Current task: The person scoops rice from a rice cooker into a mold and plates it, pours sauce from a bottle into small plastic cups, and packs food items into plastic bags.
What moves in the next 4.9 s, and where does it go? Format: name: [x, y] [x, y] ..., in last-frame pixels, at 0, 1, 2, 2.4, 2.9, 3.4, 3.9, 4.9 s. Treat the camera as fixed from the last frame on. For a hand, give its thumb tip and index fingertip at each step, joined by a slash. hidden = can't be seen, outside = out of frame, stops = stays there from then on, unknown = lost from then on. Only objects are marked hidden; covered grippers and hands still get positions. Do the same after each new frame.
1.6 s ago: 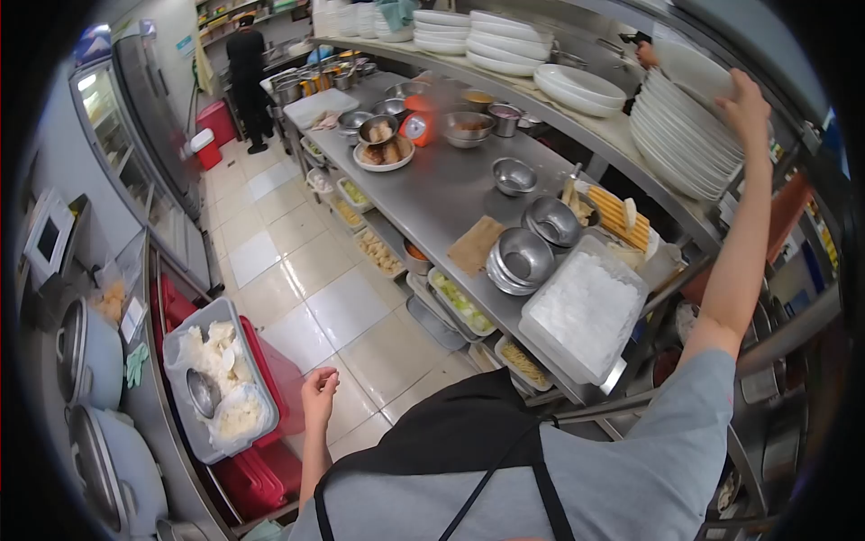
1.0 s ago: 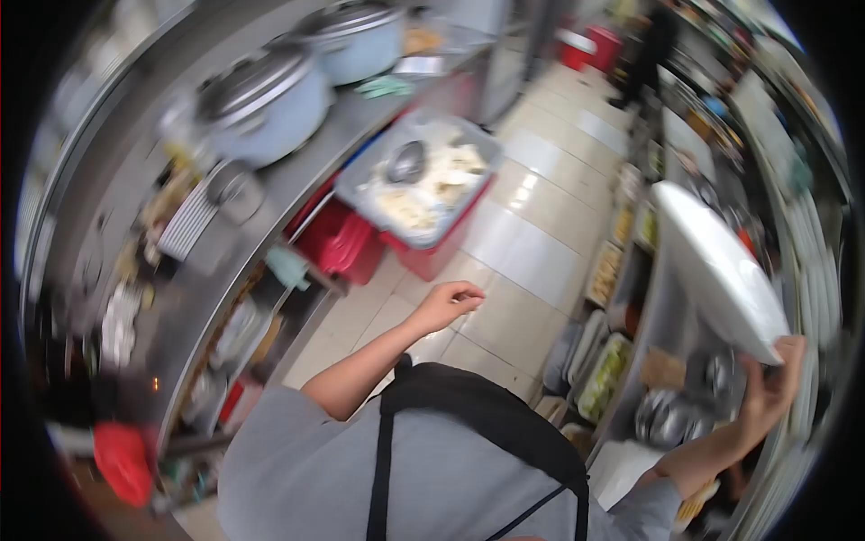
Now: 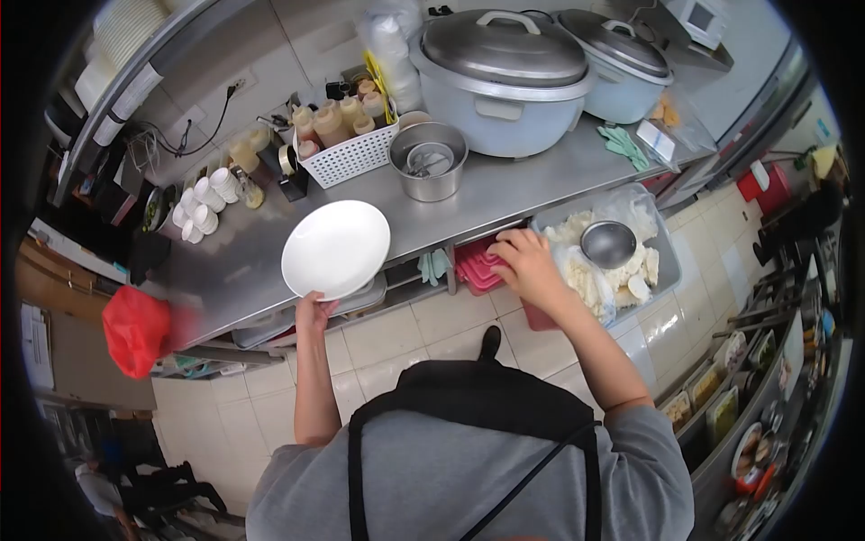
white plate: [335, 250] [334, 221] stops
steel rice cooker lid: [503, 47] [503, 47] [503, 47] [498, 54] [517, 26] [597, 44] [598, 38] [592, 36]
round metal rice mold: [430, 160] [427, 149] [422, 95] [422, 111] [419, 132] [423, 128] [426, 122] [424, 131]
left hand: [320, 292]/[321, 283] [400, 139]/[399, 140] [410, 103]/[415, 94] [395, 111]/[400, 99] [397, 133]/[391, 124] [400, 131]/[393, 123] [403, 126]/[399, 114] [400, 119]/[398, 111]
right hand: [498, 271]/[496, 253] [430, 161]/[425, 164] [459, 152]/[447, 152] [500, 13]/[500, 6] outside [598, 10]/[602, 9] [639, 26]/[644, 18] [655, 273]/[657, 275]

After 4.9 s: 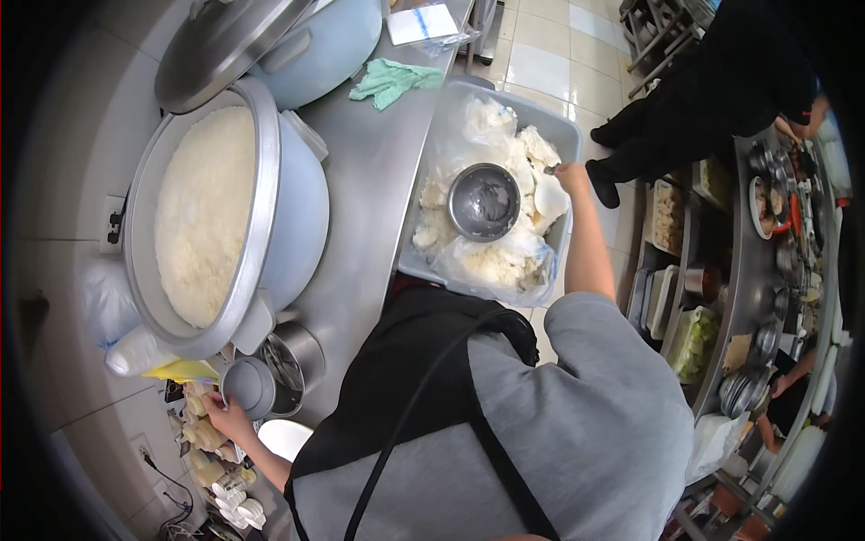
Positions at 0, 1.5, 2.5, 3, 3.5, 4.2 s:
round metal rice mold: [247, 387] [258, 401] [249, 411] [241, 404] [209, 395] [168, 397]
flat metal mold insert disc: hidden hidden hidden hidden [209, 391] [172, 396]
white plastic rice paddle: hidden hidden [138, 208] [151, 276] [180, 256] [189, 287]
left hand: [227, 397]/[218, 401] [243, 416]/[231, 416] [239, 427]/[234, 435] [232, 416]/[225, 424] [211, 412]/[206, 400] [182, 426]/[176, 405]
right hand: [555, 174]/[558, 170] [458, 122]/[460, 121] [141, 225]/[138, 231] [169, 292]/[173, 287] [186, 260]/[187, 253] [190, 290]/[195, 285]

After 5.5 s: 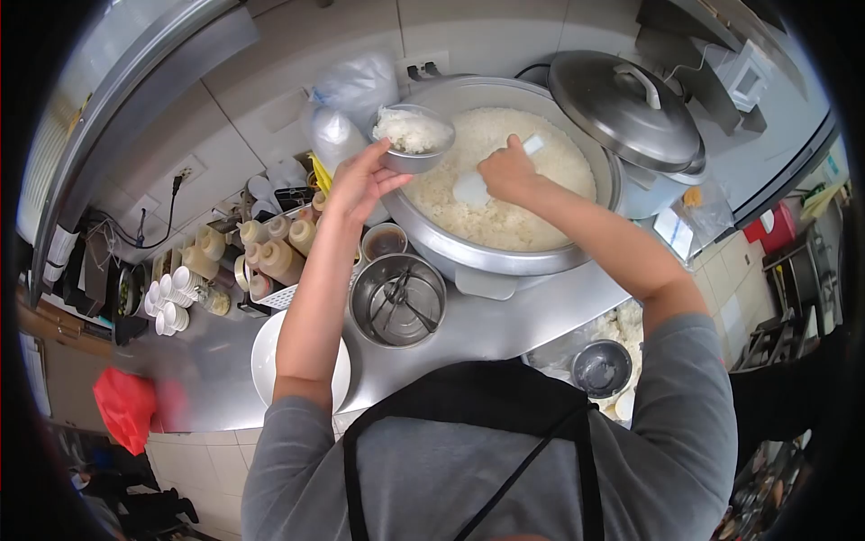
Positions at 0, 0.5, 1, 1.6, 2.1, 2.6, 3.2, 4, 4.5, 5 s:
round metal rice mold: [412, 138] [406, 131] [402, 134] [472, 150] [472, 148] [479, 152] [483, 151] [487, 149] [474, 135] [457, 142]
white plastic rice paddle: [493, 173] [482, 193] [509, 215] [551, 103] [506, 142] [503, 141] [520, 134] [545, 121] [538, 103] [553, 120]
left hand: [384, 141]/[395, 145] [376, 137]/[389, 141] [373, 145]/[383, 147] [443, 160]/[454, 157] [443, 152]/[454, 150] [444, 152]/[455, 151] [452, 148]/[458, 152] [459, 155]/[464, 152] [444, 144]/[451, 144] [428, 151]/[435, 152]
right hand: [499, 174]/[498, 177] [481, 196]/[480, 194] [513, 211]/[514, 211] [560, 127]/[533, 102] [555, 171]/[516, 140] [549, 163]/[503, 146] [569, 156]/[517, 137] [555, 150]/[532, 119] [560, 142]/[539, 106] [549, 133]/[547, 151]

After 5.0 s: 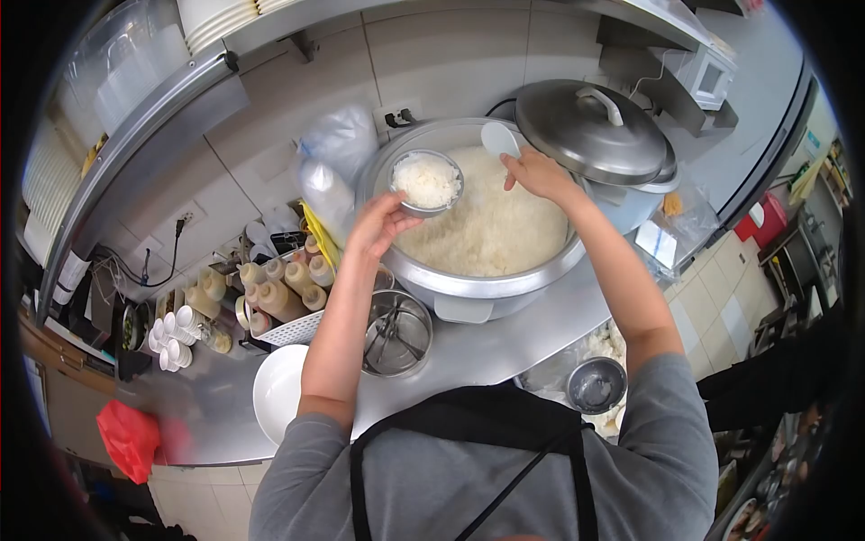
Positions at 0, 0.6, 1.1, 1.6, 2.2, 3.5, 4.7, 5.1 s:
round metal rice mold: [426, 183] [428, 185] [424, 187] [425, 186] [426, 189] [447, 195] [428, 210] [350, 256]
white plastic rice paddle: [511, 151] [512, 138] [510, 180] [516, 162] [518, 160] [460, 174] [469, 180] [444, 147]
left hand: [400, 192]/[408, 193] [400, 194]/[406, 195] [397, 196]/[403, 196] [398, 195]/[406, 195] [399, 199]/[405, 198] [424, 198]/[429, 196] [398, 214]/[408, 211] [319, 279]/[332, 266]
right hand: [508, 164]/[510, 181] [506, 168]/[511, 173] [514, 199]/[505, 197] [513, 177]/[514, 185] [506, 180]/[507, 184] [475, 186]/[456, 154] [489, 196]/[462, 162] [461, 167]/[455, 129]

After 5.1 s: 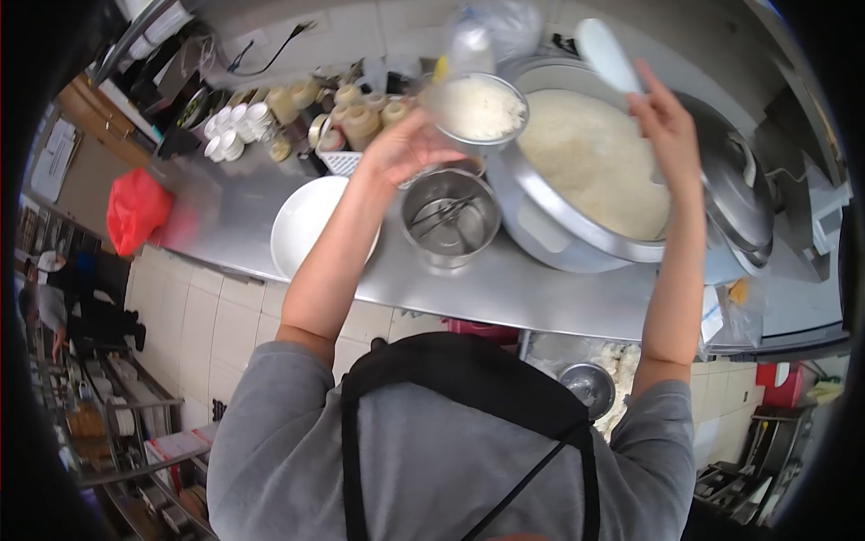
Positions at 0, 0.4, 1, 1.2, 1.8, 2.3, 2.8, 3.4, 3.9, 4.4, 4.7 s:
round metal rice mold: [477, 111] [312, 214] [321, 228] [324, 229] [326, 228] [318, 232] [318, 231] [324, 230] [322, 227] [319, 219] [321, 230]
white plastic rice paddle: [622, 74] [415, 176] [333, 234] [334, 235] [333, 239] [348, 220] [326, 230] [375, 228] [376, 184] [445, 218] [421, 214]
left hand: [435, 111]/[451, 111] [292, 221]/[302, 222] [309, 213]/[307, 212] [317, 220]/[312, 217] [322, 221]/[312, 211] [301, 239]/[301, 239] [303, 241]/[300, 239] [317, 250]/[313, 250] [312, 243]/[308, 243] [303, 221]/[308, 222] [329, 249]/[326, 227]
right hand: [629, 99]/[637, 68] [406, 203]/[406, 179] [329, 246]/[322, 228] [333, 246]/[324, 229] [328, 244]/[323, 230] [328, 220]/[335, 215] [312, 242]/[318, 234] [347, 221]/[356, 221] [358, 195]/[371, 198] [436, 213]/[446, 193] [393, 214]/[402, 191]

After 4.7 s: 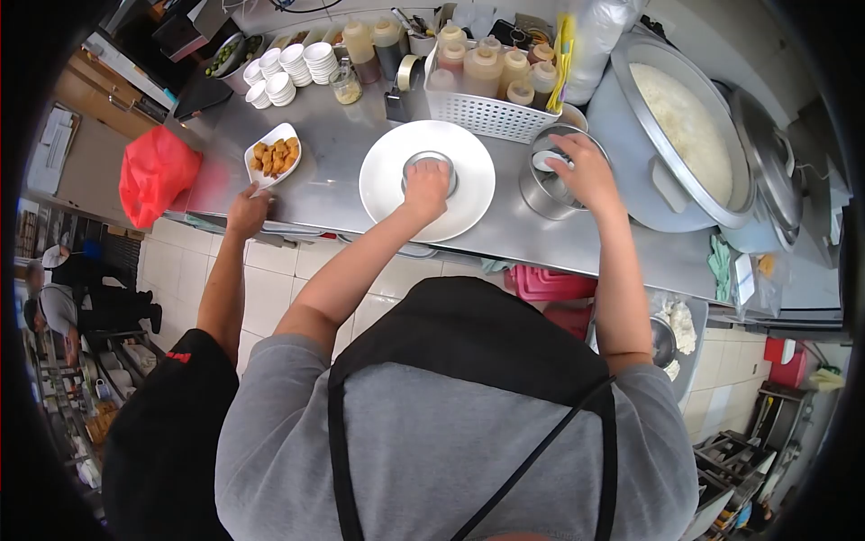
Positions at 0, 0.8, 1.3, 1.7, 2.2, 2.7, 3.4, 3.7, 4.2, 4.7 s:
round metal rice mold: [428, 176] [352, 169] [377, 191] [402, 179] [403, 170] [397, 160] [364, 166] [365, 165] [537, 141] [579, 173]
flat metal mold insert disc: hidden [425, 176] [406, 168] [403, 182] [404, 171] [397, 162] [358, 171] [361, 170] [536, 145] [574, 169]
white plastic rice paddle: [557, 165] [575, 173] stops
left hand: [437, 197]/[436, 173] [357, 188]/[346, 183] [373, 201]/[369, 201] [377, 196]/[389, 194] [391, 188]/[393, 178] [387, 178]/[386, 168] [358, 182]/[356, 177] [352, 183]/[354, 180] [396, 171]/[374, 155] [377, 208]/[380, 195]
right hand: [553, 161]/[558, 140] [429, 198]/[431, 190] [408, 164]/[411, 160] [418, 158]/[418, 156] [411, 169]/[405, 160] [406, 168]/[409, 163] [431, 176]/[433, 177] [429, 169]/[429, 160] [572, 144]/[574, 145] [609, 203]/[619, 193]

